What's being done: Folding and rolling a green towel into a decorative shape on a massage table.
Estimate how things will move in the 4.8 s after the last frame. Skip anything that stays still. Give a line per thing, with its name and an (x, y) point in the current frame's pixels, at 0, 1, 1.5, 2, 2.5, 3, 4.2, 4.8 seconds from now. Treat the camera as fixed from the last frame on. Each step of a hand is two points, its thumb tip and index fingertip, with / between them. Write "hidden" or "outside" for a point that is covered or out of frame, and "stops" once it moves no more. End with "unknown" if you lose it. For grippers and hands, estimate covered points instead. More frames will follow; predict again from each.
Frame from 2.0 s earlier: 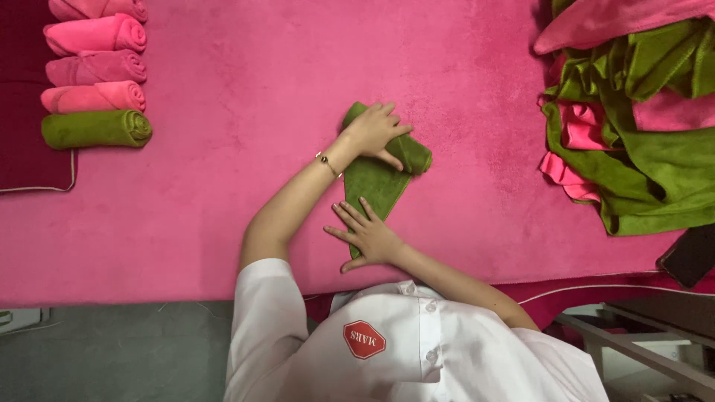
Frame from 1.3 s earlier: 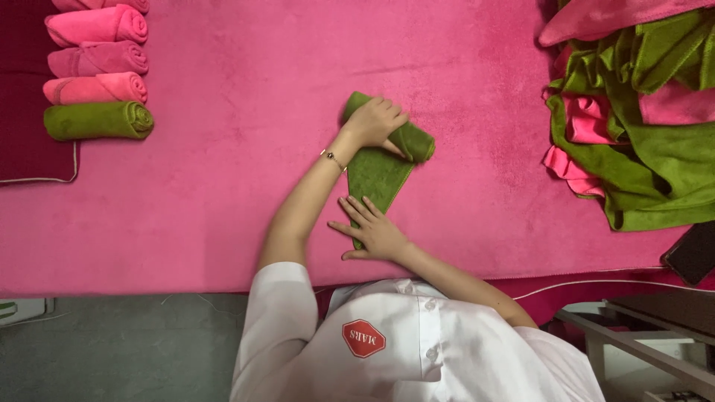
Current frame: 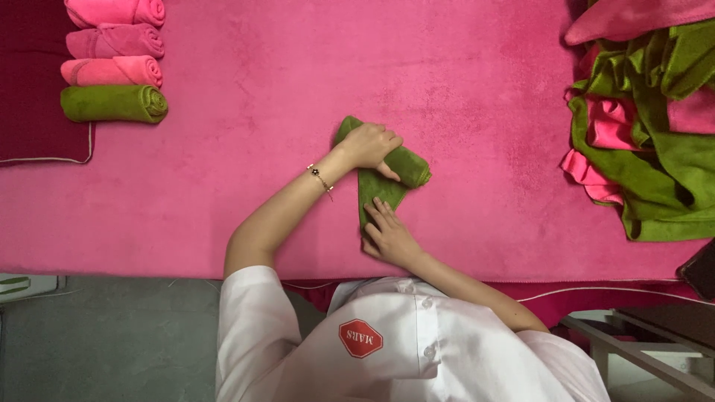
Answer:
dark green towel: (383, 165) (379, 149) (377, 151) (376, 150) (378, 162) (405, 156) (422, 160) (425, 158)
left hand: (396, 183)/(398, 142) (389, 180)/(401, 151) (395, 175)/(407, 146) (400, 172)/(405, 143) (403, 182)/(410, 154) (415, 169)/(427, 142) (428, 157)/(434, 151) (437, 156)/(437, 148)
right hand: (361, 239)/(368, 227) (390, 205)/(393, 200) (410, 189)/(407, 182) (409, 185)/(409, 178) (413, 192)/(413, 188) (431, 163)/(430, 161) (438, 157)/(435, 156) (437, 155)/(447, 146)

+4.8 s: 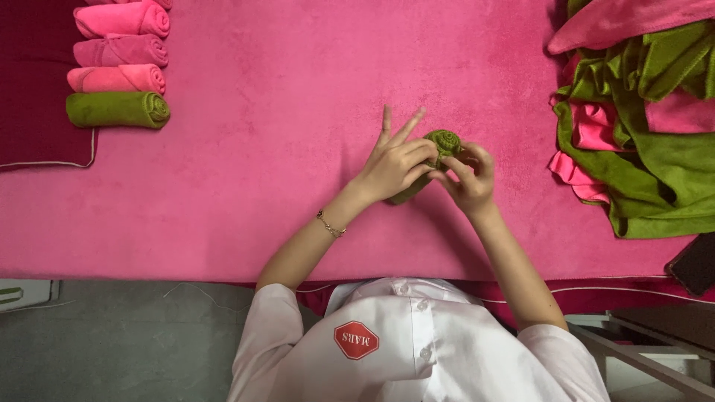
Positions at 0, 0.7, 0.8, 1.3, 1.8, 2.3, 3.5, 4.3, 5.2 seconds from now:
dark green towel: (423, 166) (423, 167) (423, 167) (417, 161) (409, 161) (403, 164) (427, 174) stops
left hand: (435, 164)/(434, 157) (432, 173)/(428, 162) (432, 174)/(427, 163) (436, 189)/(417, 161) (418, 177)/(410, 163) (411, 177)/(401, 166) (443, 166)/(443, 143) (428, 176)/(418, 146) (430, 183)/(416, 147)
right hand: (435, 164)/(444, 154) (441, 172)/(440, 162) (438, 175)/(438, 165) (439, 172)/(428, 158) (418, 164)/(419, 137) (406, 156)/(431, 141) (440, 182)/(449, 154) (433, 172)/(448, 142) (436, 174)/(436, 149)

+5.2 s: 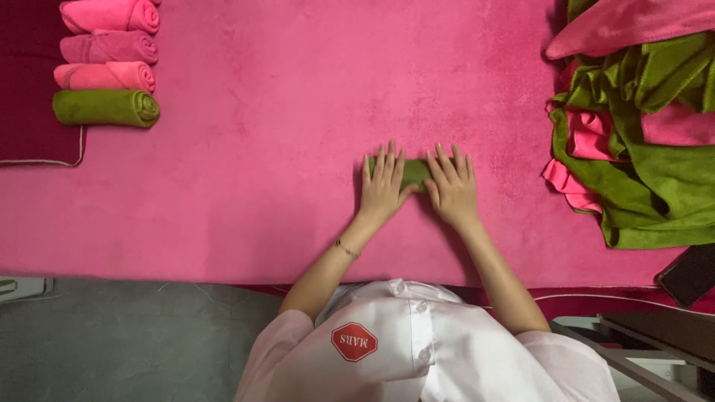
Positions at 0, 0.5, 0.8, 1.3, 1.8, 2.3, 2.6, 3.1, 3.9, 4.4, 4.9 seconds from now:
dark green towel: (414, 174) (414, 196) (415, 193) (420, 175) (418, 177) (366, 203) (182, 188) (92, 152) (93, 131) stops
left hand: (420, 187)/(406, 150) (380, 184)/(375, 163) (385, 168)/(387, 168) (385, 148)/(395, 145) (400, 211)/(388, 210) (383, 195)/(367, 196) (200, 176)/(199, 190) (110, 140)/(100, 161) (147, 119)/(96, 131) (197, 141)/(147, 136) (331, 149)/(311, 114)
right hand: (425, 179)/(425, 153) (454, 185)/(463, 163) (451, 166)/(442, 157) (461, 149)/(449, 137) (483, 169)/(465, 154) (450, 211)/(439, 220) (422, 212)/(419, 215) (407, 225)/(408, 226) (406, 223)/(406, 222) (647, 130)/(660, 107) outside

